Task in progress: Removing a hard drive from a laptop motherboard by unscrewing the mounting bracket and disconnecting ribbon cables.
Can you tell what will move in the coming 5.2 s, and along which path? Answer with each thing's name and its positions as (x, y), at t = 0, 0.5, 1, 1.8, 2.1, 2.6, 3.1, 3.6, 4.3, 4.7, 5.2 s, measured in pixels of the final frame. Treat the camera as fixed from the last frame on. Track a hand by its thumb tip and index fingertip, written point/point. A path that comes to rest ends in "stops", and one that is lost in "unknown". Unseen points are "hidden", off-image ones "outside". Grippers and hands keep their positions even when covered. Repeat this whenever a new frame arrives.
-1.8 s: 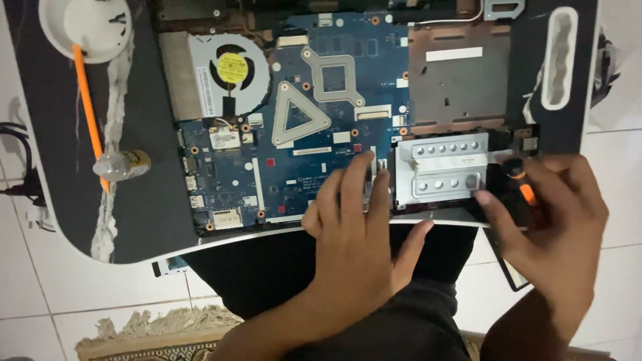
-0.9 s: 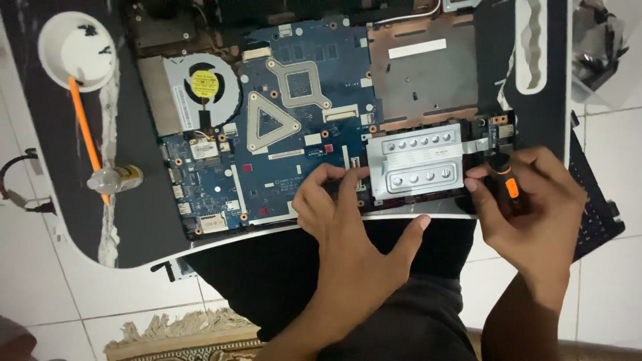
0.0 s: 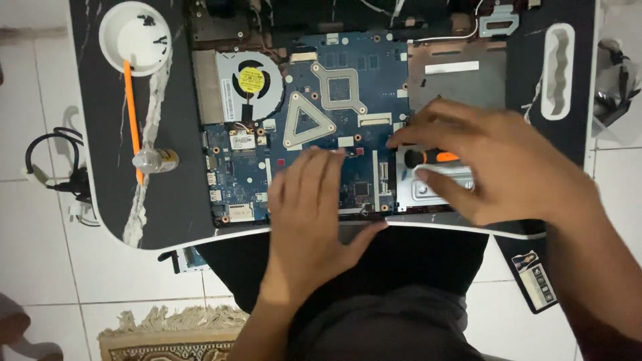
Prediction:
orange and black screwdriver: (443, 157) (412, 165) (406, 171) (576, 179) outside (613, 174) (589, 185) (550, 191) (557, 156) (566, 161) (587, 183)
white ribbon cable with blue tab: (450, 172) (450, 172) (450, 172) (450, 172) (450, 172) (450, 169) (446, 172) (435, 181) (437, 179) (441, 179) (454, 172)
left hand: (389, 220)/(344, 152) (376, 212)/(311, 141) (374, 210)/(313, 142) (381, 220)/(321, 148) (400, 211)/(354, 161) (421, 186)/(422, 169) (406, 183)/(408, 171) (395, 191)/(394, 179) (396, 190)/(391, 176) (397, 190)/(395, 178) (433, 191)/(436, 165)
right hand: (436, 172)/(403, 142) (435, 155)/(400, 153) (451, 172)/(394, 159) outside outside outside/(621, 172) outside/(614, 181) (563, 180)/(584, 182) (543, 147)/(612, 125) (573, 146)/outside (613, 150)/outside

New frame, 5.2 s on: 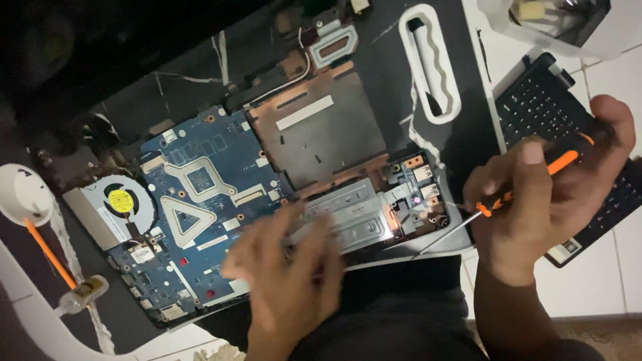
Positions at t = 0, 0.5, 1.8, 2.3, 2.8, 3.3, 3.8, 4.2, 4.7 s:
orange and black screwdriver: (504, 199) (513, 197) (512, 198) (514, 200) (514, 204) (520, 195) (522, 192) (507, 198) (496, 207)
left hand: (334, 239)/(324, 214) (390, 202)/(381, 185) (332, 242)/(306, 212) (308, 273)/(291, 219) (286, 273)/(288, 224) (293, 285)/(281, 225) (313, 278)/(269, 223) (328, 281)/(281, 222) (344, 268)/(305, 218)
right hand: (534, 146)/(603, 102) (532, 145)/(595, 102) (537, 151)/(585, 104) (541, 151)/(521, 177) (550, 155)/(519, 185) (553, 139)/(529, 180) (553, 139)/(525, 176) (523, 138)/(522, 105) (459, 172)/(458, 155)

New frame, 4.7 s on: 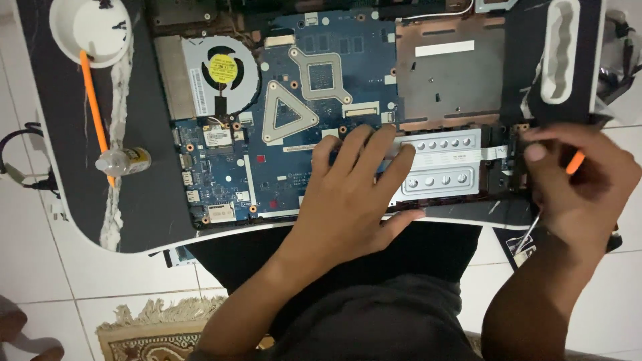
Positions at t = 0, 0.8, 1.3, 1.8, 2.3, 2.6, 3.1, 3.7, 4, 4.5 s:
orange and black screwdriver: (558, 185) (507, 187) (495, 182) (487, 164) (484, 169) (488, 170) (501, 166) (511, 157) (516, 158) (549, 182)
hard drive in silver bracket: (436, 164) (435, 167) (438, 167) (436, 168) (439, 171) (441, 171) (446, 169) (451, 162) (461, 154) (455, 159)
left hand: (420, 211)/(407, 149) (424, 209)/(411, 141) (410, 213)/(406, 138) (397, 212)/(407, 156) (399, 213)/(408, 151) (397, 216)/(407, 149) (407, 227)/(399, 137) (412, 219)/(389, 146) (421, 211)/(384, 157) (442, 216)/(399, 174)
right hand: (529, 152)/(535, 135) (454, 206)/(464, 177) (489, 203)/(462, 175) (514, 231)/(449, 177) (484, 208)/(447, 186) (486, 211)/(452, 186) (483, 213)/(460, 179) (492, 192)/(474, 178) (502, 184)/(478, 174) (500, 196)/(507, 176)

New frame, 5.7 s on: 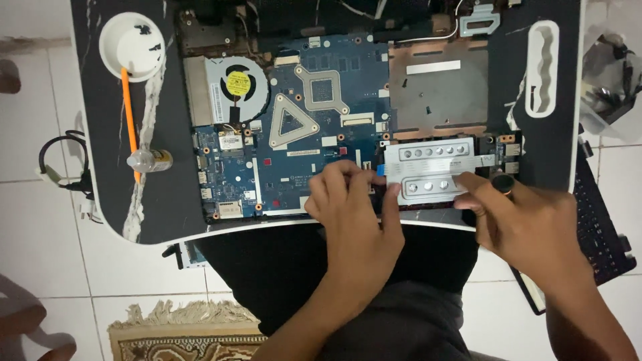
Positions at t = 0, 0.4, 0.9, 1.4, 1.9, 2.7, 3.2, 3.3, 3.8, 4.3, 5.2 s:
orange and black screwdriver: (505, 187) (506, 190) (509, 191) (507, 193) (513, 192) (515, 146) (579, 167) (593, 141) (554, 147) (551, 159) (550, 178)
left hand: (397, 190)/(385, 180) (394, 194)/(387, 184) (397, 197)/(389, 187) (418, 200)/(385, 183) (411, 208)/(394, 195) (404, 216)/(394, 194) (421, 209)/(393, 184) (418, 204)/(393, 185) (417, 202)/(393, 187) (427, 202)/(392, 188) (432, 205)/(389, 193)
right hand: (478, 196)/(467, 176) (481, 197)/(467, 179) (481, 195)/(471, 180) (476, 197)/(464, 182) (483, 200)/(472, 184) (460, 222)/(471, 128) (589, 129)/(597, 88) (628, 136)/outside (579, 143)/(618, 110) (580, 155)/(618, 138) (575, 179)/(613, 171)

